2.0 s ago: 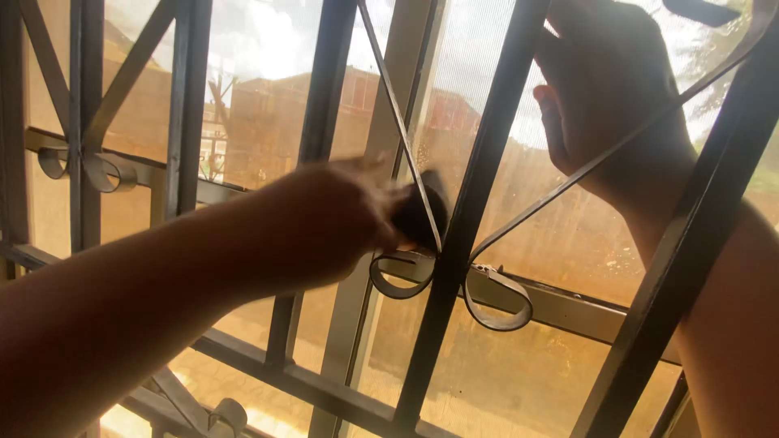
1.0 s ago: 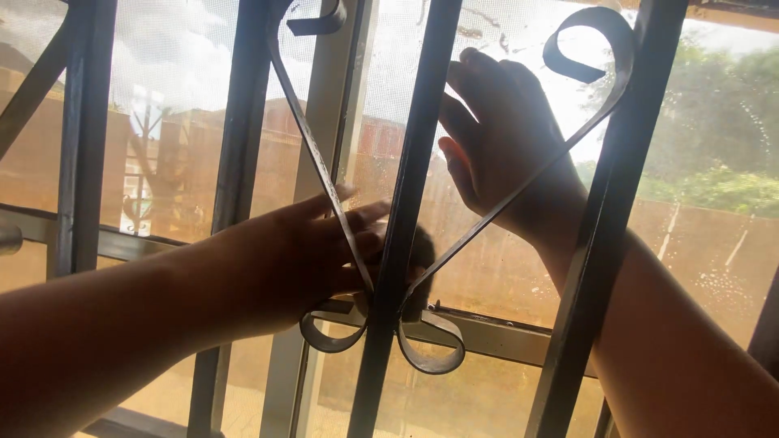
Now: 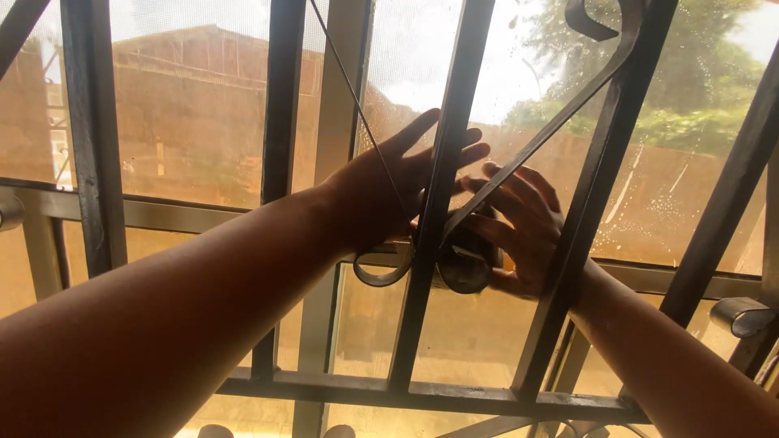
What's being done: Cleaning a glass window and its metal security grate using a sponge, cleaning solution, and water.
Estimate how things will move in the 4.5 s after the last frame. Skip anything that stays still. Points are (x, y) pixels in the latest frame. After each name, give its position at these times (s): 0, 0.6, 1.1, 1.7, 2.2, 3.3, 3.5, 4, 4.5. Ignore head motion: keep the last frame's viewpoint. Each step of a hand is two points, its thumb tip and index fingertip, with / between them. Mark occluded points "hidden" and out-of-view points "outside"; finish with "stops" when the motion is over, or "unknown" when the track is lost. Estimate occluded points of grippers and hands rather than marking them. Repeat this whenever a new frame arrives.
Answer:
dark sponge: (469, 243) (464, 233) (490, 218) (577, 180) (608, 209) (446, 237) (444, 237) (460, 235) (404, 233)
left hand: (409, 215)/(463, 181) (334, 279)/(362, 224) (354, 345)/(351, 276) (355, 319)/(339, 248) (357, 326)/(347, 257) (402, 346)/(442, 264) (393, 309)/(435, 261) (397, 304)/(428, 263) (346, 284)/(355, 279)
right hand: (460, 266)/(457, 216) (458, 246)/(439, 241) (498, 250)/(505, 220) (554, 211)/(558, 189) (587, 249)/(588, 210) (477, 242)/(435, 225) (480, 242)/(435, 224) (457, 327)/(489, 252) (433, 268)/(445, 233)

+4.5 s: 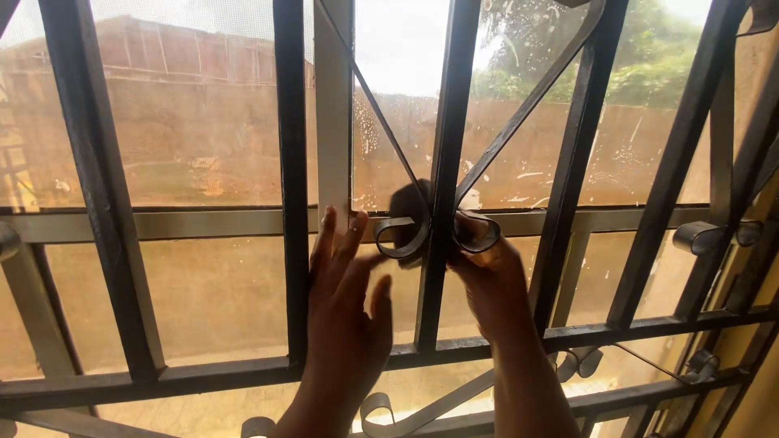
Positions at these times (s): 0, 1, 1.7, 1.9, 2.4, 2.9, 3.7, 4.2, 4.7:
dark sponge: (411, 223) (364, 182) (347, 204) (332, 180) (338, 192) (319, 172) (342, 126) (301, 125) (296, 149)
left hand: (379, 275)/(391, 268) (359, 218)/(345, 183) (347, 232)/(326, 220) (342, 208)/(304, 189) (344, 223)/(309, 200) (337, 226)/(323, 189) (283, 355)/(288, 321) (217, 216)/(229, 179) (298, 180)/(298, 121)
right hand: (444, 249)/(447, 217) (431, 266)/(414, 244) (439, 260)/(423, 232) (441, 264)/(424, 237) (474, 267)/(460, 250) (321, 228)/(305, 204) (356, 161)/(343, 112) (291, 134)/(312, 64) (321, 181)/(336, 86)

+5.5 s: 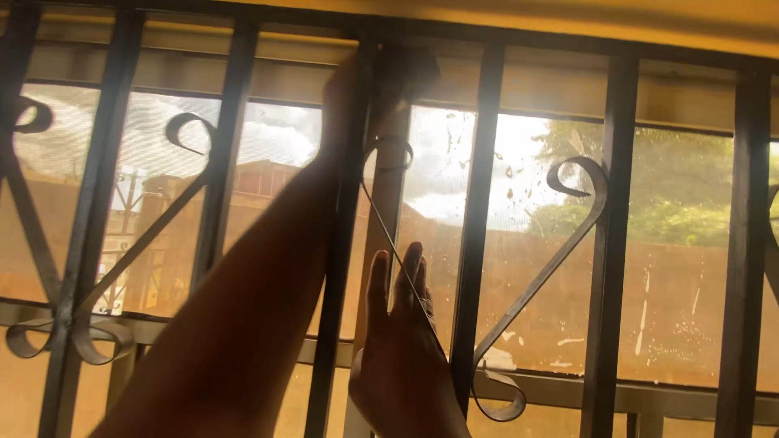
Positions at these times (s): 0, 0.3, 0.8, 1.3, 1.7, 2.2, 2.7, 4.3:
dark sponge: (402, 73) (400, 88) (390, 236) (368, 361) (344, 330) (180, 430) outside outside
left hand: (415, 86)/(401, 79) (411, 89)/(415, 88) (387, 244)/(391, 236) (363, 342)/(366, 334) (336, 331)/(338, 335) (208, 433)/(227, 415) outside outside
right hand: (377, 338)/(388, 249) (383, 334)/(396, 240) (402, 318)/(410, 242) outside outside outside outside outside

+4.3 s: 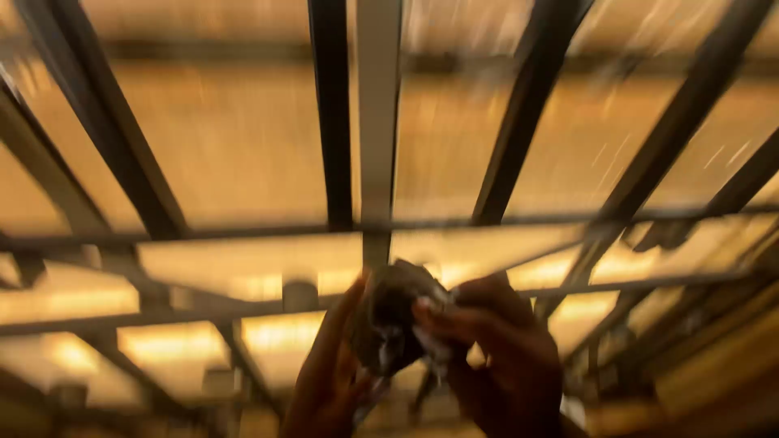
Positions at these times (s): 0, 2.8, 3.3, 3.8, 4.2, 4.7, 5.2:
dark sponge: (396, 316) hidden hidden (518, 366) (585, 346) (651, 357) (634, 362)
small white flip-cap bottle: hidden (597, 156) (583, 163) outside outside outside outside
right hand: (430, 330)/(429, 303) (618, 205)/(648, 153) (590, 215)/(616, 135) outside outside outside outside

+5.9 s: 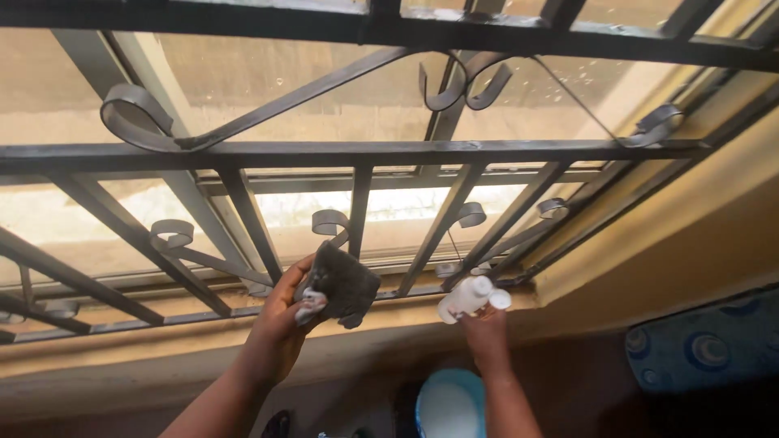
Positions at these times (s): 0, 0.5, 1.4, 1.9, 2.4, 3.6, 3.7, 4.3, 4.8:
dark sponge: (338, 286) (310, 312) outside outside outside outside outside outside outside
left hand: (318, 299)/(329, 254) (291, 330)/(289, 286) (222, 256)/(224, 186) (83, 182)/(75, 114) outside outside outside outside outside
right hand: (453, 307)/(473, 282) (448, 298)/(469, 279) outside outside outside outside outside outside outside

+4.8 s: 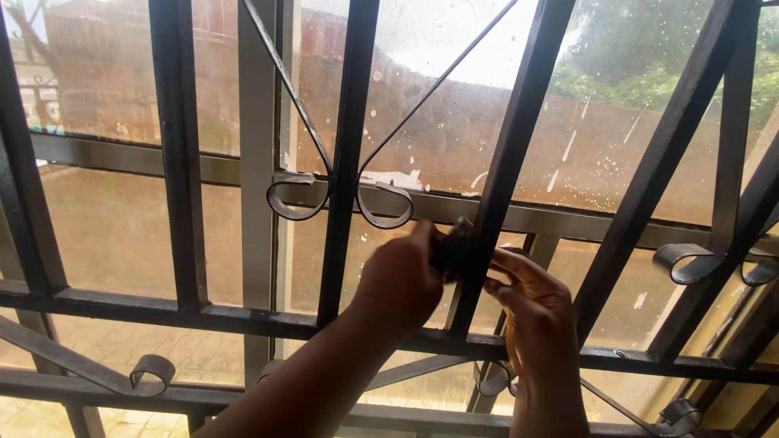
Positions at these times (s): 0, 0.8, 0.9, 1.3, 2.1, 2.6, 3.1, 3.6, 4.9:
dark sponge: (453, 252) (456, 263) (454, 307) (448, 301) (434, 262) (359, 251) (340, 254) (342, 215) (330, 291)
left hand: (443, 268)/(435, 253) (444, 279)/(450, 270) (454, 322)/(457, 314) (438, 309)/(431, 303) (426, 256)/(420, 248) (188, 258)/(221, 231) (316, 275)/(338, 246) (332, 227)/(322, 227) (267, 363)/(286, 348)
right hand: (494, 288)/(483, 255) (503, 300)/(479, 263) (513, 289)/(496, 252) (522, 275)/(513, 251) (420, 329)/(436, 276) (370, 264)/(363, 261) (380, 275)/(358, 255) (415, 255)/(389, 228) (362, 291)/(346, 277)

